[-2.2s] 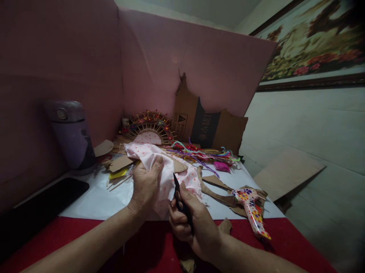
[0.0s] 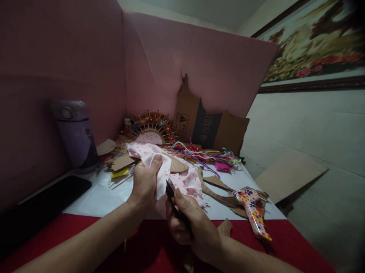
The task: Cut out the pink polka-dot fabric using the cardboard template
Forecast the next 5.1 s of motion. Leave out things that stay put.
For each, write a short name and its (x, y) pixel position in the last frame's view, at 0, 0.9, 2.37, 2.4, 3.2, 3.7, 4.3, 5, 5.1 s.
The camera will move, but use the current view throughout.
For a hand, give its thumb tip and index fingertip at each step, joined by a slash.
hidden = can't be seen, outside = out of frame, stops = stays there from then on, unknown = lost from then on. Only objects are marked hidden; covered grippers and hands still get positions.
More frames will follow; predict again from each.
black thread snips: (176, 205) (175, 204) (192, 187) (192, 187) (176, 202) (175, 204) (170, 205) (160, 222) (160, 222)
left hand: (166, 155)/(161, 161) (161, 153)/(157, 158) (168, 157)/(163, 163) (168, 157)/(163, 163) (159, 151)/(155, 155) (161, 153)/(157, 158) (167, 159)/(164, 162) (169, 164)/(167, 167) (168, 163)/(166, 167)
right hand: (177, 187)/(171, 212) (175, 189)/(171, 212) (184, 180)/(183, 190) (185, 180)/(183, 191) (179, 183)/(169, 210) (179, 185)/(168, 214) (174, 192)/(164, 219) (156, 223)/(157, 238) (156, 223)/(157, 237)

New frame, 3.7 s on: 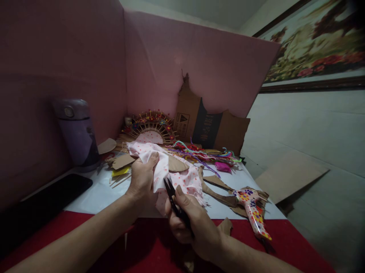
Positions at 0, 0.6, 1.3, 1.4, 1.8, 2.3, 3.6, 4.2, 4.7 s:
pink polka-dot fabric: (163, 170) (164, 171) (167, 175) (167, 175) (167, 175) (167, 175) (169, 178) stops
black thread snips: (175, 202) (170, 203) (160, 220) (160, 220) (159, 220) (158, 222) (158, 230) (158, 232) (148, 241)
left hand: (162, 152)/(157, 157) (167, 158)/(164, 161) (169, 163)/(167, 166) (169, 162)/(167, 166) (170, 162)/(167, 165) (171, 162)/(169, 165) (175, 167)/(173, 169) (177, 168)/(174, 170) (178, 170)/(175, 171)
right hand: (179, 183)/(168, 212) (174, 190)/(165, 216) (156, 220)/(157, 235) (156, 220)/(158, 235) (157, 220)/(158, 234) (154, 225)/(161, 235) (149, 240)/(155, 247) (148, 242)/(159, 250) (144, 259)/(148, 248)

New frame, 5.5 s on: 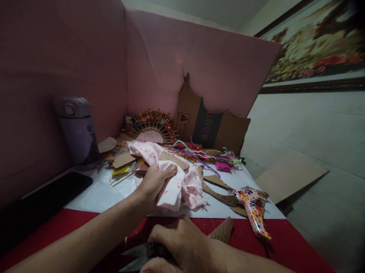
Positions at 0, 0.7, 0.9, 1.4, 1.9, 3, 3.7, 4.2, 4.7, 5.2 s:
pink polka-dot fabric: (171, 179) (170, 179) (170, 177) (169, 175) (168, 174) stops
black thread snips: (146, 255) (145, 258) (145, 258) (146, 257) (165, 214) (182, 196) stops
left hand: (179, 169)/(177, 170) (179, 170)/(177, 171) (179, 168)/(175, 169) (175, 164)/(173, 166) (172, 161)/(169, 163) (166, 151)/(159, 155) (167, 152)/(162, 157) stops
right hand: outside/(147, 253) outside/(150, 250) outside/(149, 249) outside/(150, 252) (168, 216)/(163, 230) (184, 178)/(173, 201) stops

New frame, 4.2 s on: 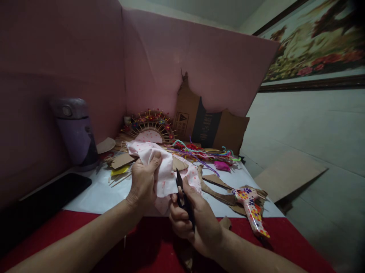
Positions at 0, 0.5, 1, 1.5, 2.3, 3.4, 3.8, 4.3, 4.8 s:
black thread snips: (182, 195) (182, 196) (182, 196) (182, 198) (176, 205) (168, 213) (171, 208) (179, 198) (178, 198)
right hand: (183, 178)/(174, 200) (184, 177)/(173, 204) (184, 178)/(173, 203) (187, 179)/(173, 204) (179, 186)/(171, 214) (173, 208)/(167, 232) (175, 200)/(168, 225) (182, 184)/(173, 209) (183, 180)/(173, 206)

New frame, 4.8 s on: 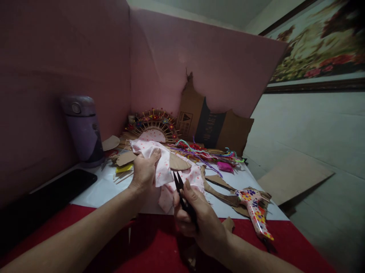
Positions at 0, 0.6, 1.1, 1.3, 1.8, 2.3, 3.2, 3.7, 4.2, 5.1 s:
pink polka-dot fabric: (165, 168) (162, 167) (163, 167) (165, 168) (169, 170) (171, 170) stops
black thread snips: (182, 196) (179, 200) (180, 198) (180, 197) (184, 195) (187, 194) (187, 194) stops
left hand: (165, 149)/(159, 151) (160, 147)/(155, 151) (162, 148)/(156, 150) (165, 148)/(159, 152) (168, 151)/(162, 155) (172, 153)/(164, 162) (173, 153)/(164, 162) (175, 155)/(169, 163) stops
right hand: (188, 179)/(178, 204) (182, 180)/(174, 207) (182, 180)/(174, 206) (184, 179)/(175, 205) (186, 176)/(176, 199) (187, 176)/(178, 199) (188, 176)/(181, 198) stops

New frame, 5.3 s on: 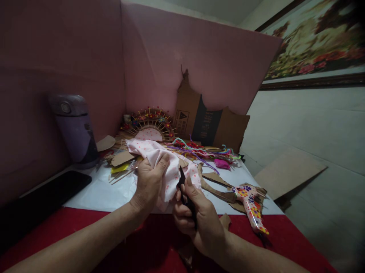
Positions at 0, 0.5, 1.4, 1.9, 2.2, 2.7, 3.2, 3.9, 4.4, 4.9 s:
black thread snips: (185, 192) (185, 193) (184, 195) (183, 195) (183, 195) (182, 196) (178, 197) stops
left hand: (172, 155)/(166, 164) (175, 156)/(170, 164) (179, 161)/(174, 166) stops
right hand: (189, 174)/(178, 197) (185, 179)/(179, 197) (184, 178)/(182, 198) (184, 178)/(180, 199) (185, 177)/(180, 200) (183, 178)/(180, 200) (177, 183)/(176, 206) (177, 184)/(174, 209) stops

